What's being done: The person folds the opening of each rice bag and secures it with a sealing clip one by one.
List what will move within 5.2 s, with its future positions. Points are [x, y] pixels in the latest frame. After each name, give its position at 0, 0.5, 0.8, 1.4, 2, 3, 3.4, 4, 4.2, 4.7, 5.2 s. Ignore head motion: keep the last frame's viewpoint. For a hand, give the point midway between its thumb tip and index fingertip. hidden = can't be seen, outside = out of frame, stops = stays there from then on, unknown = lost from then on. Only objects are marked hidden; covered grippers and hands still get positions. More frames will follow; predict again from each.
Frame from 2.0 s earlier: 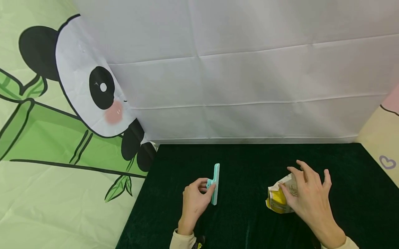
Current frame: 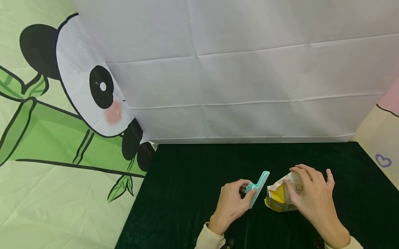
teal sealing clip: [258, 188] [258, 190] [260, 189] [262, 185] [264, 185] [267, 186] [270, 186] [273, 185] [274, 185] stops
left hand: [248, 186] [247, 188] [249, 187] [252, 184] [253, 183] [255, 182] [257, 182] [259, 180] [260, 180] stops

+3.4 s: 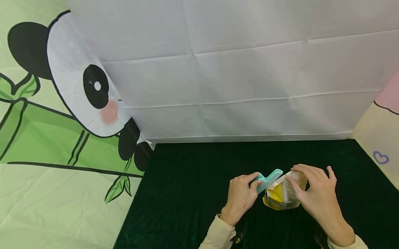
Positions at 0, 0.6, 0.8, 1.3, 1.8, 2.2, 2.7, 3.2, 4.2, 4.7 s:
teal sealing clip: [268, 181] [271, 180] [272, 180] [273, 178] [275, 178] [275, 179] [274, 178] [274, 179] [276, 178] [279, 179]
left hand: [255, 177] [257, 175] [258, 176] [260, 175] [261, 175] [262, 175] [261, 176] [261, 178] [262, 176] [264, 176]
right hand: [282, 176] [283, 174] [284, 173] [285, 170] [285, 170] [285, 170] [290, 172] [286, 188] [286, 191] [286, 192]

